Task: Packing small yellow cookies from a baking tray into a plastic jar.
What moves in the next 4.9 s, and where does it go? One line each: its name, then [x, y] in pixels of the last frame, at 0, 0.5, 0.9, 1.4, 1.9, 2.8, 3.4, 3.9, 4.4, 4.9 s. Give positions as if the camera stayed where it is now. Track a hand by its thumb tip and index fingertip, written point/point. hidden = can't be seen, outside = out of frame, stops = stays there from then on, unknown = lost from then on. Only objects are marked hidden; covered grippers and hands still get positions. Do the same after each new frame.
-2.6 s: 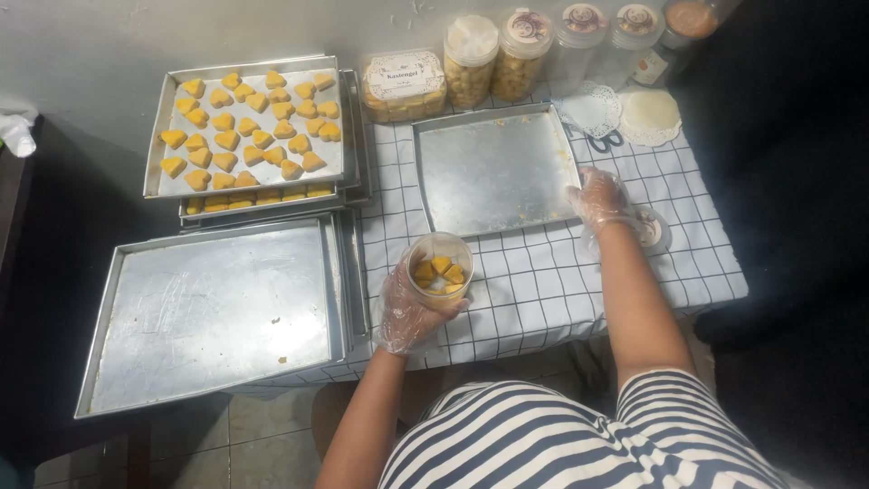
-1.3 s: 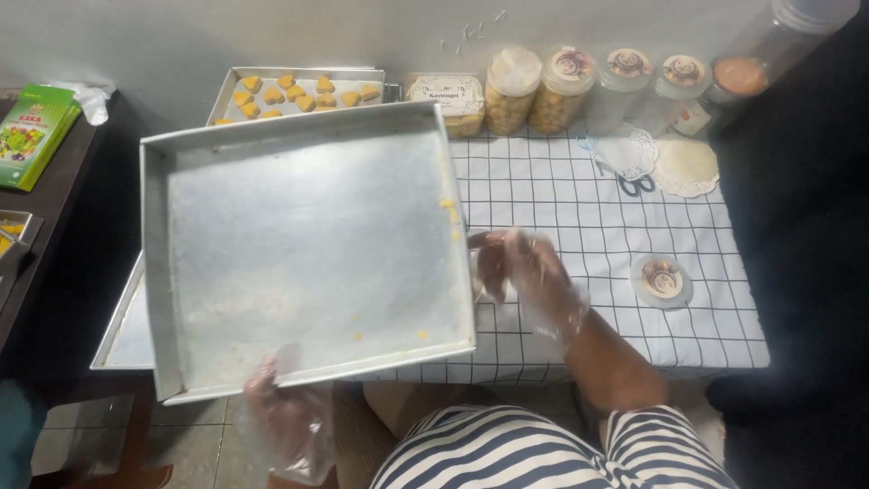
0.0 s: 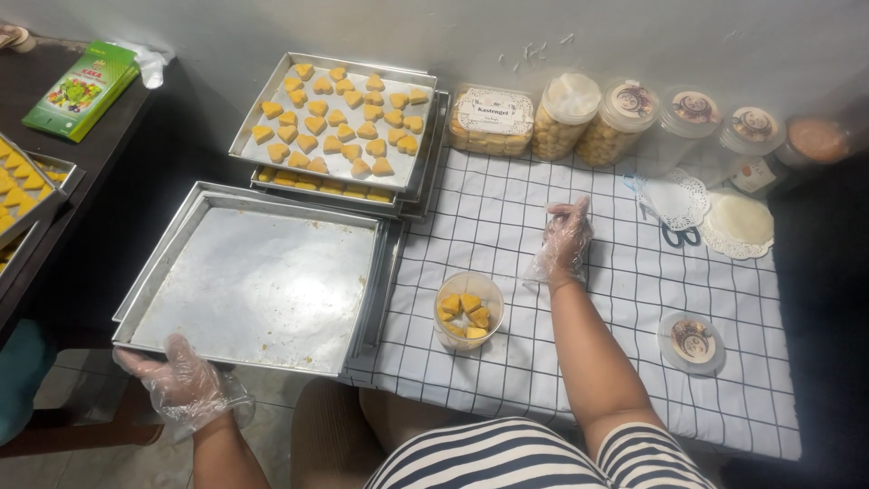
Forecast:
empty metal baking tray: [253, 283] [273, 279] stops
metal tray of heart-shaped cookies: [335, 120] [335, 120] [335, 120] [346, 115] [349, 107] [505, 213] [566, 229] [543, 233] [541, 229] [543, 236]
open clear plastic jar: [468, 308] [468, 308] [468, 308] [468, 308] [468, 308] [468, 308] [468, 308] [468, 314] [481, 328] [483, 334]
left hand: [172, 334]/[118, 354] [128, 252]/[101, 257] [203, 136]/[187, 158] [239, 140]/[226, 150] [239, 147]/[234, 149] [395, 219]/[395, 227] [397, 304]/[393, 258] [483, 372]/[428, 280] [499, 367]/[483, 296] [501, 379]/[493, 307]
right hand: [589, 200]/[552, 213] [589, 200]/[552, 214] [596, 201]/[558, 214] [614, 205]/[567, 210] [606, 202]/[562, 210] [589, 210]/[584, 194] [634, 226]/[628, 200] [613, 235]/[601, 209] [614, 225]/[620, 223] [593, 230]/[596, 230]

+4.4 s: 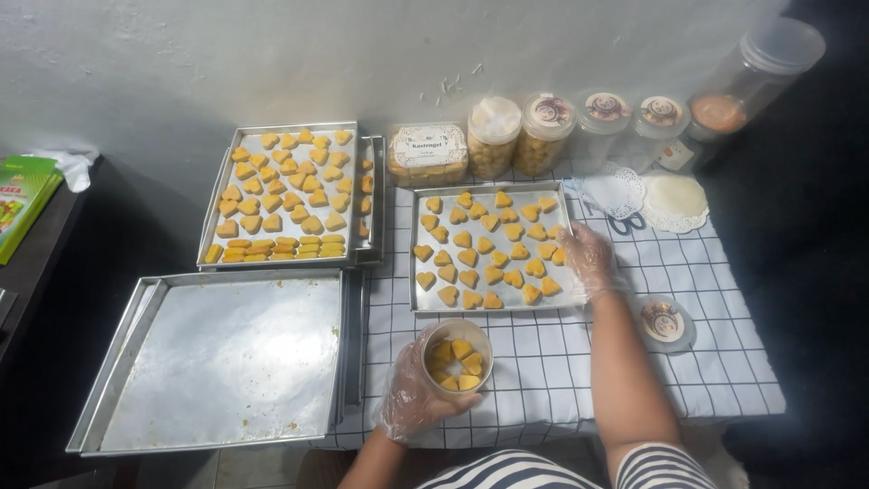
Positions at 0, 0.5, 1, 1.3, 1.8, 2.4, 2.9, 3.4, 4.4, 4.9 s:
yellow heart-shaped cookie: [550, 287] [550, 287] [554, 296] [551, 293] [546, 276] [473, 334] hidden hidden [458, 363] hidden
left hand: [480, 397]/[450, 328] [483, 409]/[461, 337] [480, 410]/[457, 339] [482, 404]/[454, 335] [481, 401]/[457, 331] [486, 401]/[455, 322] [482, 391]/[459, 346] [490, 391]/[462, 349] [486, 399]/[459, 329] [489, 393]/[462, 348]
right hand: [561, 227]/[568, 223] [545, 236]/[547, 235] [544, 291]/[548, 278] [547, 303]/[540, 283] [544, 288]/[532, 264] [477, 333]/[459, 313] [464, 352]/[447, 342] [461, 353]/[454, 349] [470, 331]/[455, 321] [448, 357]/[449, 350]

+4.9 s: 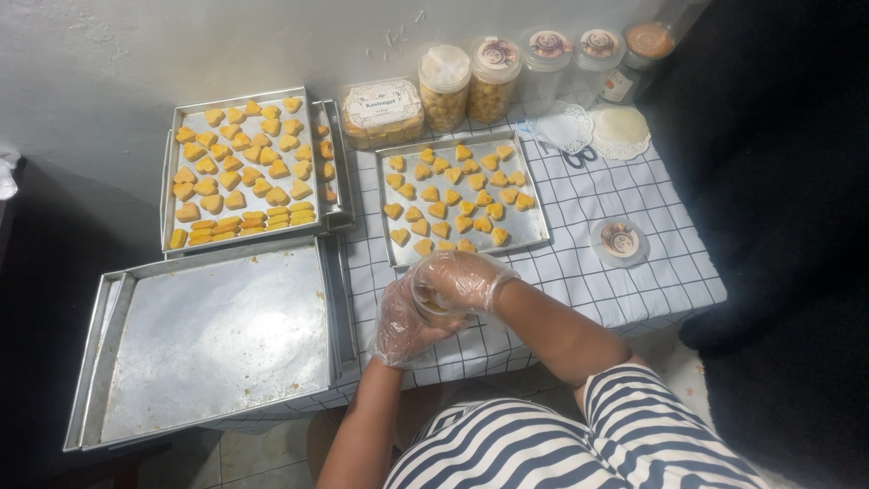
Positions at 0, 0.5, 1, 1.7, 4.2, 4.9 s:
open clear plastic jar: [439, 299] [437, 301] [438, 302] [439, 301] [476, 282] [443, 279]
left hand: [470, 320]/[439, 284] [467, 322]/[441, 291] [464, 323]/[440, 289] [467, 320]/[438, 286] [503, 303]/[442, 261] unknown

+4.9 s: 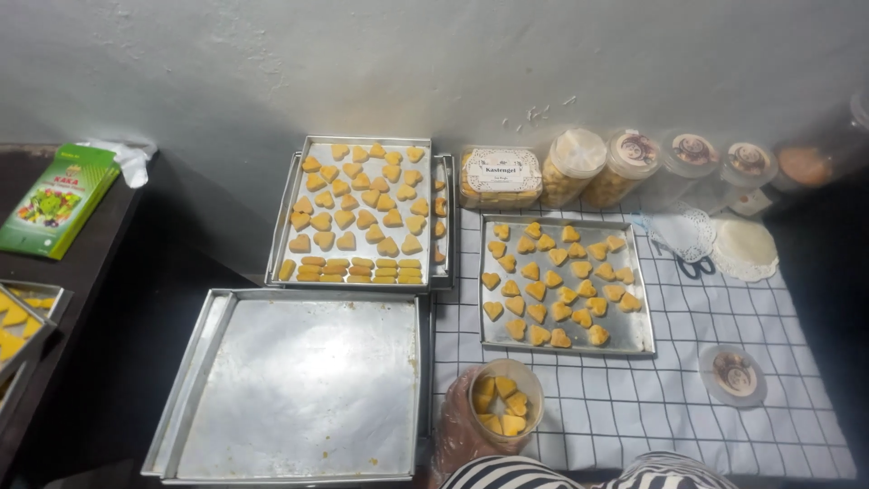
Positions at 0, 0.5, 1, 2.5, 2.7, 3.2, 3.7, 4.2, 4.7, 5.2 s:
open clear plastic jar: [485, 393] [459, 384] [444, 347] [456, 358] [465, 361] [467, 362] [468, 362] [465, 362] [463, 368] [459, 369]
yellow heart-shaped cookie: [561, 338] [561, 338] [561, 338] [561, 338] [561, 338] [561, 338] [483, 345] [452, 450] outside hidden

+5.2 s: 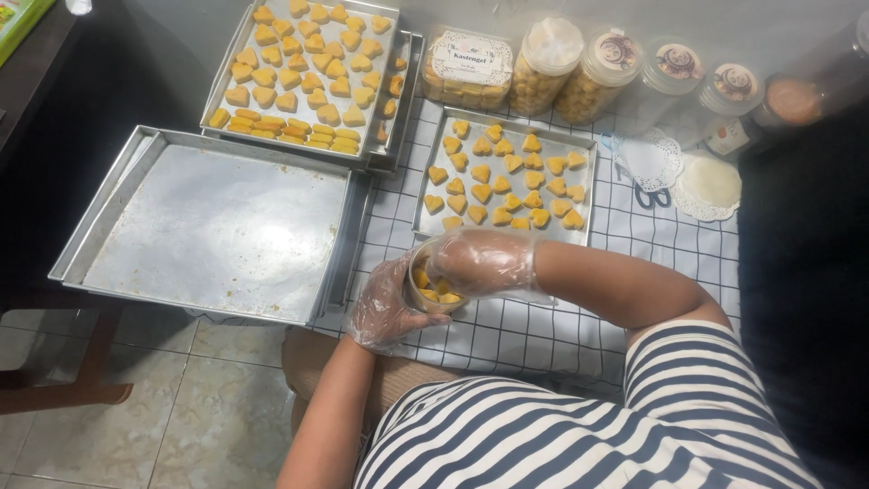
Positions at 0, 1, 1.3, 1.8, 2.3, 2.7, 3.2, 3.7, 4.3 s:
yellow heart-shaped cookie: [474, 235] [474, 235] [474, 235] [474, 235] [473, 237] [479, 214] hidden hidden hidden
right hand: [445, 282]/[431, 284] [384, 267]/[386, 279] [450, 220]/[441, 221] [475, 249]/[470, 231] [473, 245]/[463, 230] [479, 220]/[469, 209] [418, 280]/[406, 282] [397, 281]/[384, 283] [421, 269]/[406, 271]

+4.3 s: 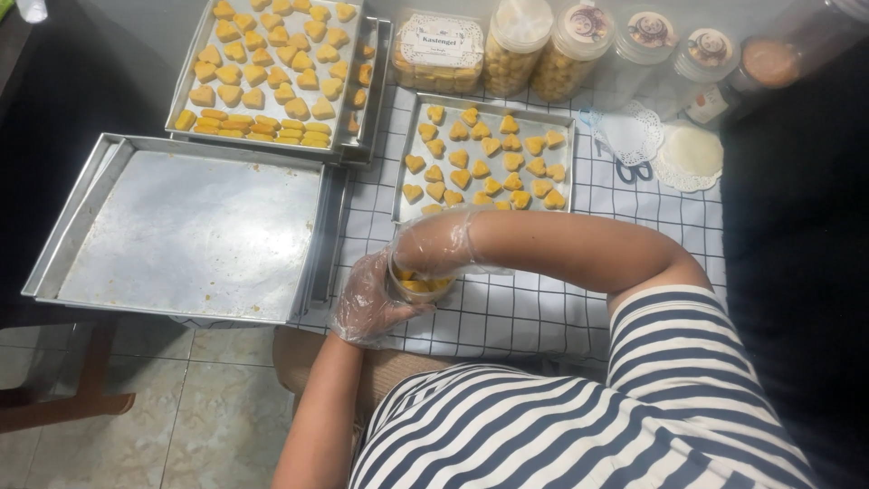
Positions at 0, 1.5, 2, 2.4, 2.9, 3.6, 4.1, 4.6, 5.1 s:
right hand: [403, 259]/[388, 261] [388, 273]/[371, 279] [392, 274]/[375, 280] [390, 270]/[371, 276] [393, 268]/[375, 274] [391, 261]/[373, 270] [398, 254]/[377, 261] [395, 262]/[375, 272] [493, 181]/[466, 185]

